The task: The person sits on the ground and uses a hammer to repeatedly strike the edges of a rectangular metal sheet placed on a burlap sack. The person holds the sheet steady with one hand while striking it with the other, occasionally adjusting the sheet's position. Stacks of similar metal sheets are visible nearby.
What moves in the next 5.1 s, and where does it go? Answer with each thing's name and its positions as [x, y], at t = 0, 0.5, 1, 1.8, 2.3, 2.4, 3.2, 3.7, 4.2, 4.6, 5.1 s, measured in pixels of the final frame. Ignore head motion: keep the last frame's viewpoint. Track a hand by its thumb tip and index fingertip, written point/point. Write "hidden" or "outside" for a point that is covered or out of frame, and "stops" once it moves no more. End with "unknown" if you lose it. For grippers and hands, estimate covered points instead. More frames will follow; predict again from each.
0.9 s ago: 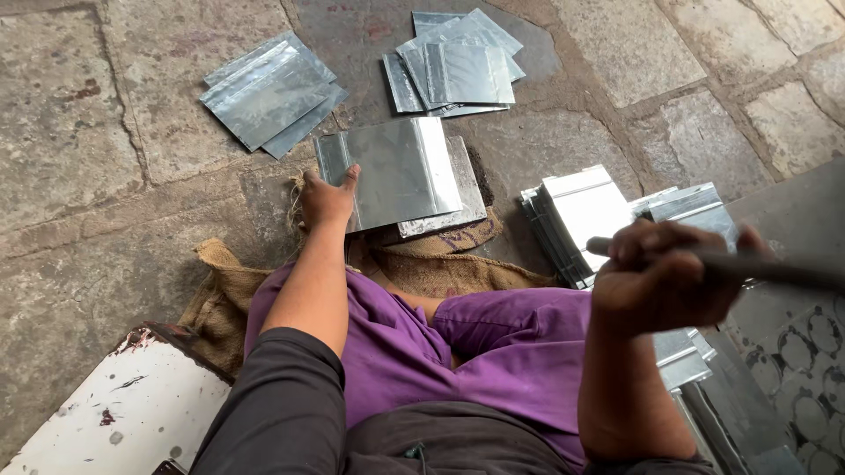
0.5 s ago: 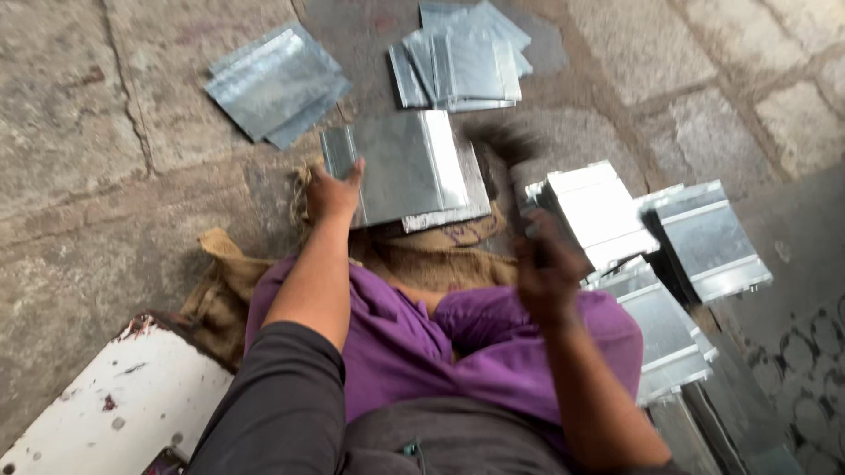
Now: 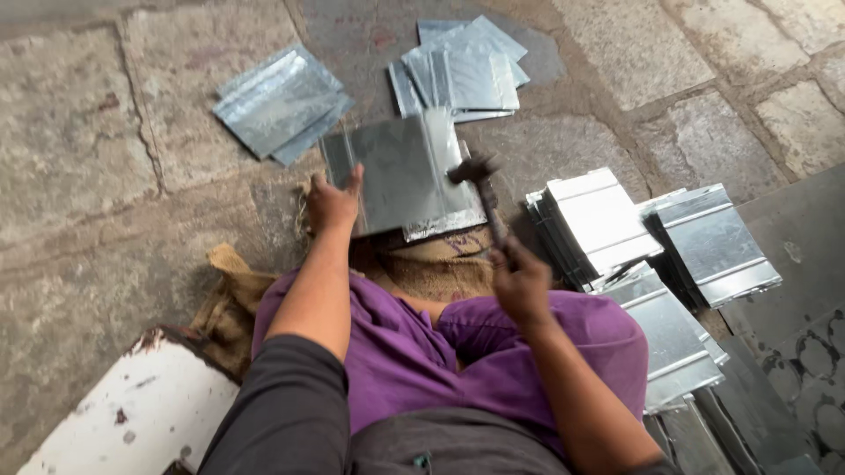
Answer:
hammer: [486, 201] [483, 211] [635, 245] [471, 196] [463, 219] [481, 189] [683, 156] [595, 134] [504, 143] [466, 190] [454, 199]
rectangular ridged metal sheet: [395, 172] [394, 186] [390, 186] [392, 191] [395, 191] [394, 192] [396, 191] [396, 199] stops
left hand: [363, 174]/[318, 178] [362, 182]/[321, 188] [359, 183]/[317, 186] [358, 186]/[311, 183] [359, 182]/[322, 188] [360, 184]/[316, 185] [360, 190]/[317, 190] stops
right hand: [498, 258]/[498, 254] [499, 265]/[501, 252] [559, 249]/[554, 239] [493, 242]/[497, 233] [492, 248]/[492, 239] [498, 235]/[499, 229] [569, 225]/[576, 204] [552, 217]/[560, 197] [510, 214]/[512, 200] [482, 231]/[481, 225] [481, 229]/[483, 221]

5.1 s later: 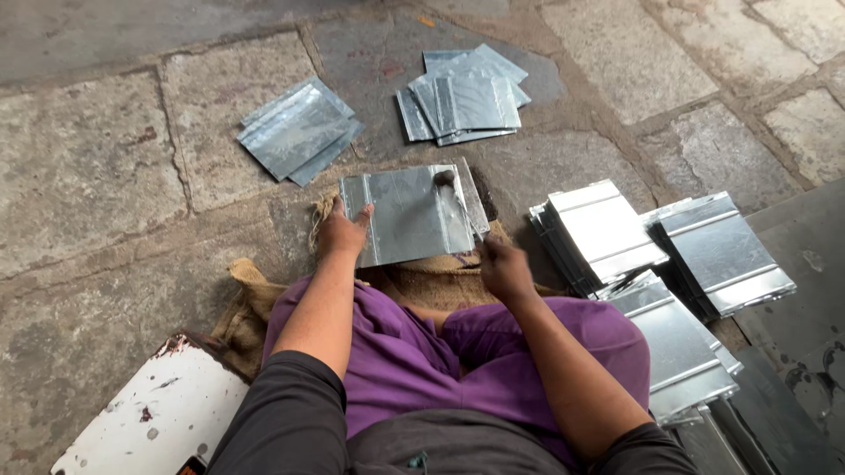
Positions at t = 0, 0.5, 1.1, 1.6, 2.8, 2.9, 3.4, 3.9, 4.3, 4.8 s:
hammer: [461, 210] [508, 187] [468, 200] [464, 191] [471, 204] [478, 196] [482, 228] [480, 229] [493, 241] [477, 239]
rectangular ridged metal sheet: [407, 215] [408, 213] [409, 218] [407, 216] [414, 216] [413, 216] [409, 211] [403, 211] [405, 204] [530, 104]
left hand: [372, 207]/[333, 195] [373, 207]/[337, 196] [373, 207]/[338, 197] [373, 209]/[338, 196] [369, 208]/[349, 209] [367, 209]/[342, 209] [360, 207]/[332, 208] [347, 203]/[329, 212] [308, 192]/[316, 198] [390, 116]/[375, 127]
right hand: [488, 237]/[489, 230] [500, 222]/[497, 216] [490, 229]/[487, 230] [483, 223]/[483, 219] [481, 239]/[482, 232] [486, 237]/[491, 229] [497, 260]/[499, 254] [489, 264]/[493, 255] [491, 275]/[495, 265] [481, 288]/[488, 259]

